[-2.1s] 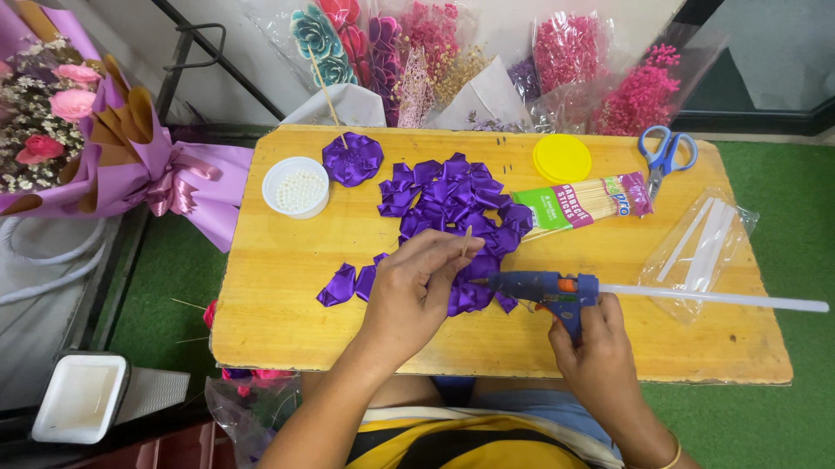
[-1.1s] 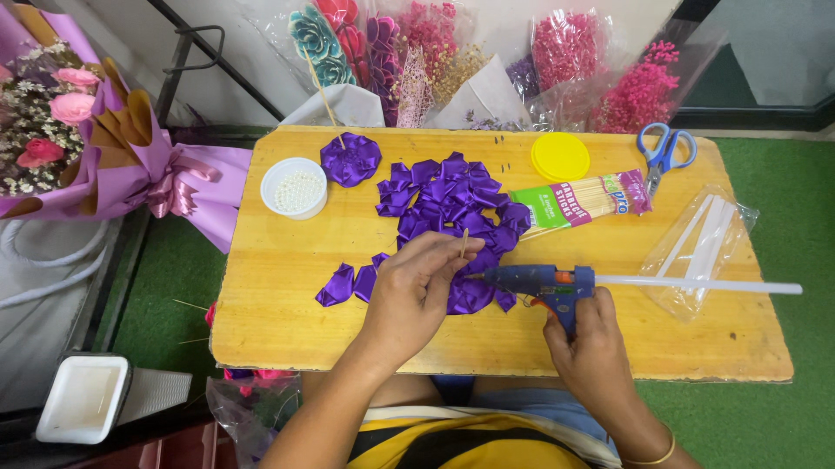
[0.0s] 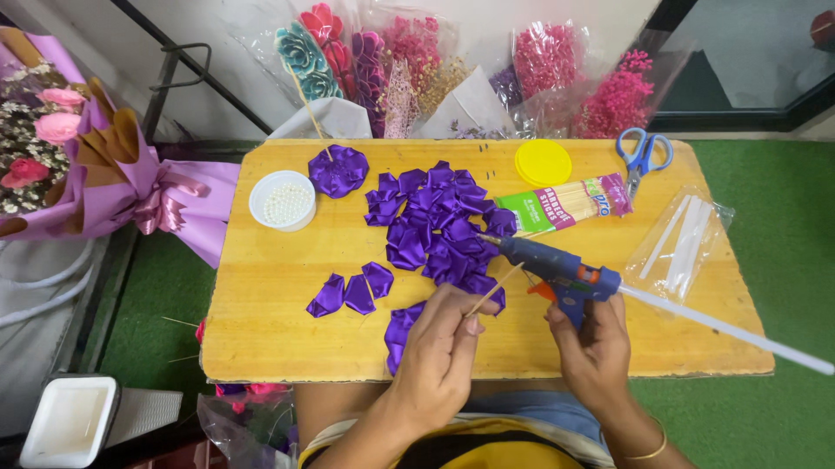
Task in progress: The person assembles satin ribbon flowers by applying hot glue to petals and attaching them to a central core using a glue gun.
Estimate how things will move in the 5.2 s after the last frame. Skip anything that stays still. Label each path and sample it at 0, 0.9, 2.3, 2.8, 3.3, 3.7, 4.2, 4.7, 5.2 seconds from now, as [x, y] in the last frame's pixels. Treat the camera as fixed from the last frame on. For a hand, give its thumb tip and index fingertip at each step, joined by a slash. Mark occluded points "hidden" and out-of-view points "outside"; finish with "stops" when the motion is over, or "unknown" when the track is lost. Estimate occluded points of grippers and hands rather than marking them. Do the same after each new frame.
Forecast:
blue hot glue gun: [561, 271] [523, 281] [535, 309] [541, 301] [547, 301] [557, 296] [542, 296] [549, 298] [539, 291]
purple satin flower on a skewer: [412, 336] [456, 326] [439, 322] [445, 316] [448, 313] stops
left hand: [473, 326]/[497, 316] [591, 343]/[610, 335] [437, 291]/[441, 269] [442, 290]/[445, 264] [443, 288]/[451, 264] [444, 289]/[451, 259] [447, 290]/[460, 262] [445, 289]/[462, 263] [442, 291]/[466, 265]
right hand: [557, 316]/[560, 299] [541, 393]/[553, 371] [528, 340]/[546, 338] [545, 336]/[557, 330] [551, 337]/[571, 342] [534, 333]/[567, 334] [541, 330]/[557, 329] [554, 335]/[568, 335] [549, 330]/[551, 304]

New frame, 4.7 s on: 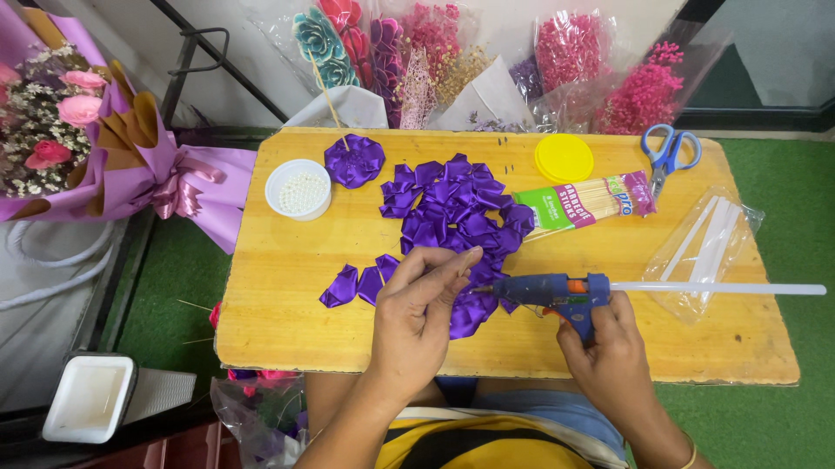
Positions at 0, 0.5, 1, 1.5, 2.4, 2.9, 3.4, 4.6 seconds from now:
left hand: [461, 283]/[479, 257] [458, 285]/[483, 259] [453, 285]/[477, 256] [456, 287]/[478, 259] [450, 282]/[477, 254] stops
right hand: [568, 332]/[583, 333] [563, 327]/[566, 301] [552, 325]/[579, 324] [558, 330]/[571, 323] [557, 324]/[575, 319] [557, 330]/[574, 327] [562, 328]/[571, 316] [546, 332]/[562, 318]

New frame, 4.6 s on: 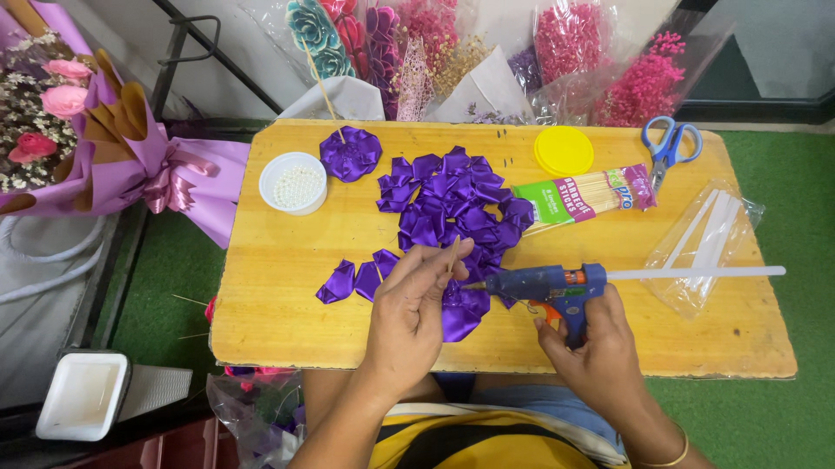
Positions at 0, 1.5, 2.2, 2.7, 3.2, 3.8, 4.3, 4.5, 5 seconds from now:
blue hot glue gun: [558, 287] [541, 301] [565, 294] [537, 299] [538, 302] [542, 294] [541, 294] [551, 292] [549, 287]
left hand: [445, 279]/[469, 248] [439, 275]/[465, 249] [445, 273]/[466, 250] [448, 273]/[468, 249] [451, 270]/[471, 244] [460, 270]/[481, 247] [462, 266]/[482, 243] [455, 266]/[479, 245] [455, 269]/[477, 249]
right hand: [546, 329]/[562, 314] [549, 340]/[558, 313] [543, 336]/[581, 333] [533, 340]/[555, 332] [546, 344]/[557, 320] [535, 339]/[565, 341] [545, 335]/[560, 325] [548, 335]/[572, 335] [545, 334]/[569, 338]

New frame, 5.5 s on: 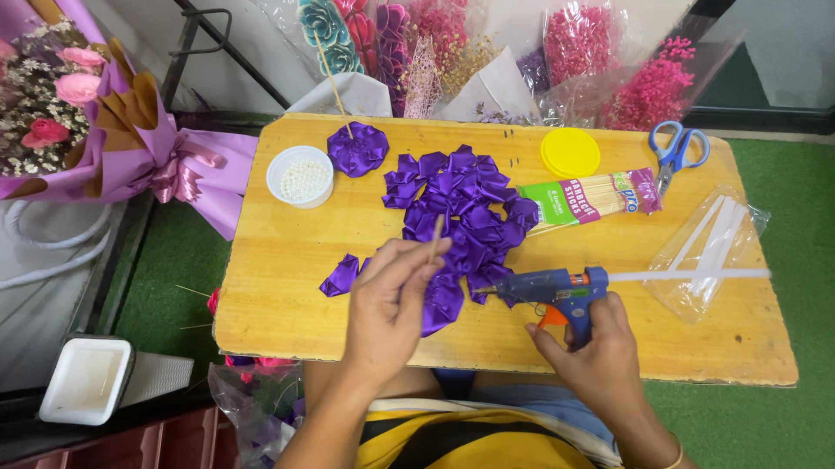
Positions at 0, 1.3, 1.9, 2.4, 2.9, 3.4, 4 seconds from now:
blue hot glue gun: [561, 289] [596, 291] stops
purple satin flower on a skewer: [434, 301] [275, 242] stops
left hand: [433, 272]/[450, 249] [243, 266]/[228, 254] [393, 408]/[392, 403] [402, 440]/[390, 411] [392, 435]/[383, 417] [364, 386]/[349, 383] [486, 275]/[474, 213]
right hand: [537, 334]/[570, 305] [588, 321]/[592, 322] [589, 327]/[589, 323] stops

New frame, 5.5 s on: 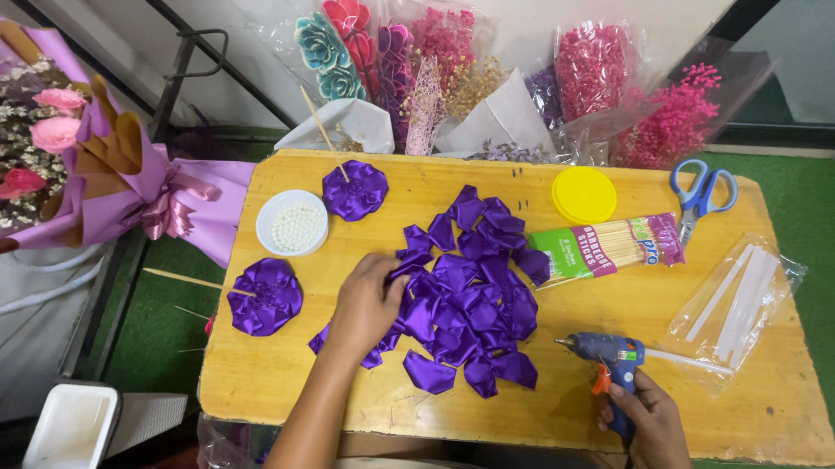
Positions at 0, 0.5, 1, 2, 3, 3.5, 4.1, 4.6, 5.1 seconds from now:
blue hot glue gun: [612, 357] [617, 373] [618, 380] [648, 370] [604, 399] [619, 381] [675, 425] outside outside
single purple satin petal: hidden hidden hidden hidden hidden hidden [463, 286] [482, 353] [483, 354]
left hand: [404, 282]/[405, 273] [403, 303]/[391, 273] [470, 346]/[468, 304] [434, 338]/[429, 335] [441, 293]/[446, 280] [453, 216]/[441, 208] [466, 307]/[459, 283] [467, 379]/[471, 358] [468, 381]/[471, 362]
right hand: [613, 394]/[606, 385] [613, 391]/[609, 390] [612, 390]/[610, 389] [608, 393]/[606, 389] [614, 390]/[607, 387] [612, 392]/[606, 386] [580, 408]/[609, 397] [562, 411]/[587, 400] [570, 415]/[595, 406]

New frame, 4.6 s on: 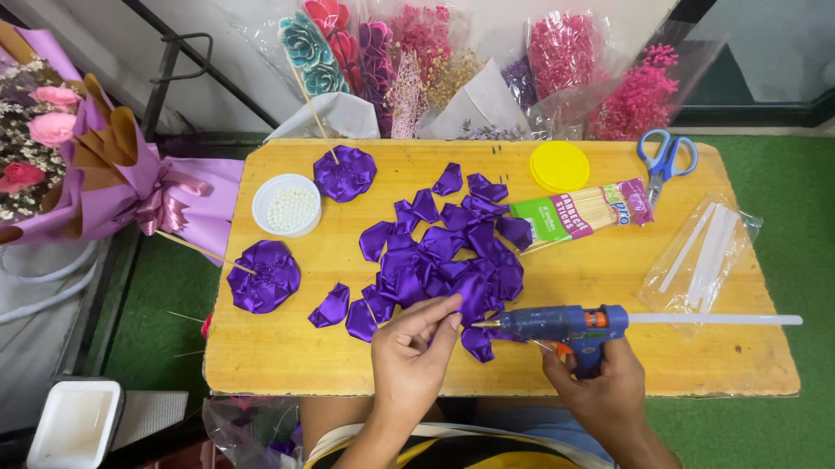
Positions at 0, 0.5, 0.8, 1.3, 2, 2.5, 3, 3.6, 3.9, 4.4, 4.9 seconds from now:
blue hot glue gun: [575, 330] [574, 334] [576, 330] [578, 316] [591, 303] [622, 295] [632, 288] [617, 323] stops
single purple satin petal: [471, 300] [472, 300] [473, 301] [475, 308] [480, 325] [485, 327] [461, 310] [435, 306] [438, 306] [465, 311] [464, 311]
bare wooden skewer: hidden hidden hidden hidden hidden hidden hidden [549, 242] [548, 264] [544, 323] [546, 319]
left hand: [459, 324]/[461, 305] [460, 325]/[461, 308] [461, 325]/[465, 309] [464, 329]/[471, 313] [471, 338]/[484, 327] [469, 344]/[481, 333] [450, 338]/[453, 319] [418, 347]/[420, 316] [426, 343]/[427, 313] [458, 353]/[457, 317] [464, 348]/[450, 316]
right hand: [549, 359]/[571, 346] [557, 364]/[579, 352] [560, 365]/[581, 352] [562, 355]/[585, 343] [567, 347]/[588, 342] [576, 345]/[596, 335] [593, 334]/[622, 341] [545, 257]/[549, 252] [552, 285]/[536, 284] [514, 341]/[507, 332] [515, 337]/[499, 331]

